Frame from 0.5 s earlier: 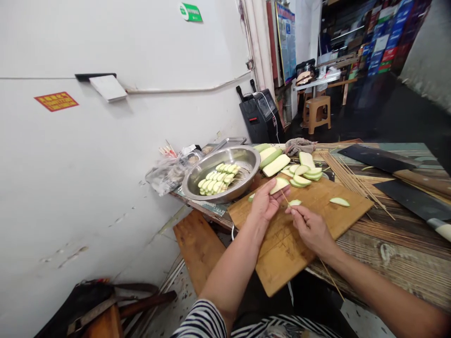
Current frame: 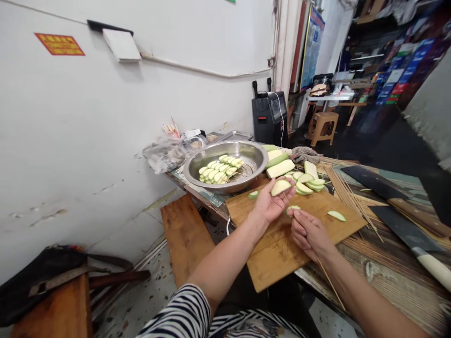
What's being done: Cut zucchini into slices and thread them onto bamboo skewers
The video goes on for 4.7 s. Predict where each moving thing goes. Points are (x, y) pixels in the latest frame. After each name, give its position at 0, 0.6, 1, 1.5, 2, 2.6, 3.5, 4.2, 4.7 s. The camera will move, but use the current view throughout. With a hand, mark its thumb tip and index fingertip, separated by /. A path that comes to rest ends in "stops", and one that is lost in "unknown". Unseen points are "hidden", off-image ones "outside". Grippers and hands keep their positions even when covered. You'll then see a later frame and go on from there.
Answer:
bamboo skewer: (316, 255) (312, 258) (314, 259) (317, 251) (319, 253) (351, 254) (342, 260) (335, 260) (337, 261)
large half-moon zucchini slice: (280, 187) (288, 190) (294, 196) (288, 190) (299, 200) (336, 204) (316, 212) (306, 214) (306, 216)
small zucchini slice: (295, 207) (295, 207) (295, 207) (295, 207) (294, 208) (293, 208) (291, 179) (284, 184) (283, 185)
left hand: (275, 178)/(284, 178) (286, 184)/(292, 184) (293, 189)/(299, 188) (275, 179)/(290, 182) (300, 191)/(306, 193) (294, 212)/(293, 206) (294, 177)/(291, 182) (282, 183)/(284, 183) (283, 182)/(284, 183)
right hand: (295, 210)/(288, 215) (293, 214)/(290, 215) (294, 210)/(291, 214) (295, 214)/(294, 213) (300, 210)/(297, 217) (334, 209)/(330, 213) (316, 221)/(315, 226) (310, 224)/(304, 225) (311, 225)/(303, 226)

